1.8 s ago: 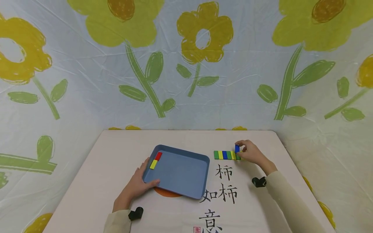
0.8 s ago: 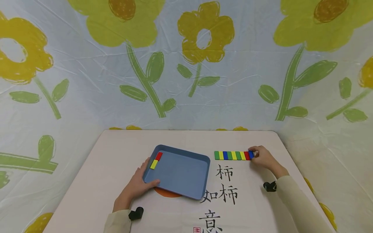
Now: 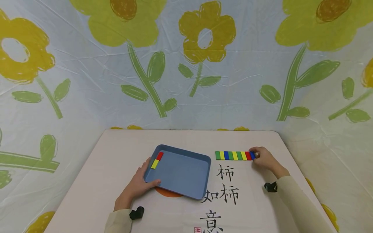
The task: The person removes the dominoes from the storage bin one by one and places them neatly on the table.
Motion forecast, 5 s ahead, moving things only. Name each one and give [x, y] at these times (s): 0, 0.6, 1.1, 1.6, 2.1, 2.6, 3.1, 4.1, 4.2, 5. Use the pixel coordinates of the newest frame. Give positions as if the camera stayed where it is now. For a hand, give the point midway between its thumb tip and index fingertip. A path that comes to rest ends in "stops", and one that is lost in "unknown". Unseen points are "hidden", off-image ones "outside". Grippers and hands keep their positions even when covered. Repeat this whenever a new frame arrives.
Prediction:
right hand: [254, 157] [247, 146] [223, 141] [195, 142] [173, 149] [160, 155] [158, 157] [157, 159] [157, 160] [159, 159]

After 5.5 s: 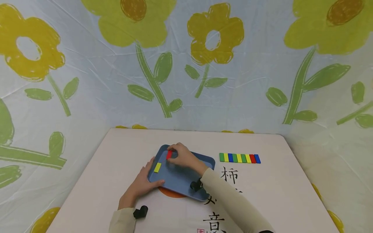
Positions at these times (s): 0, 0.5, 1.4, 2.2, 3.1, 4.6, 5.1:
red domino: [170, 154] [193, 147] [241, 147] [264, 158] [262, 159] hidden [262, 159]
right hand: [168, 155] [191, 147] [241, 148] [265, 161] [263, 161] [247, 148] [204, 148]

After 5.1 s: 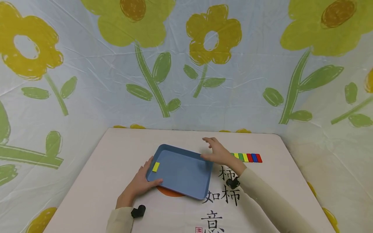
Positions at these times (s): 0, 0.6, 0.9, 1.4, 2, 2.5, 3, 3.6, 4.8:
yellow domino: [156, 167] [156, 167] [156, 167] [155, 167] [165, 161] [183, 152] [213, 147] [241, 151] [258, 157]
right hand: [202, 148] [164, 162] [158, 163] [154, 169] [163, 162] [182, 153] [213, 148] [242, 153] [259, 158]

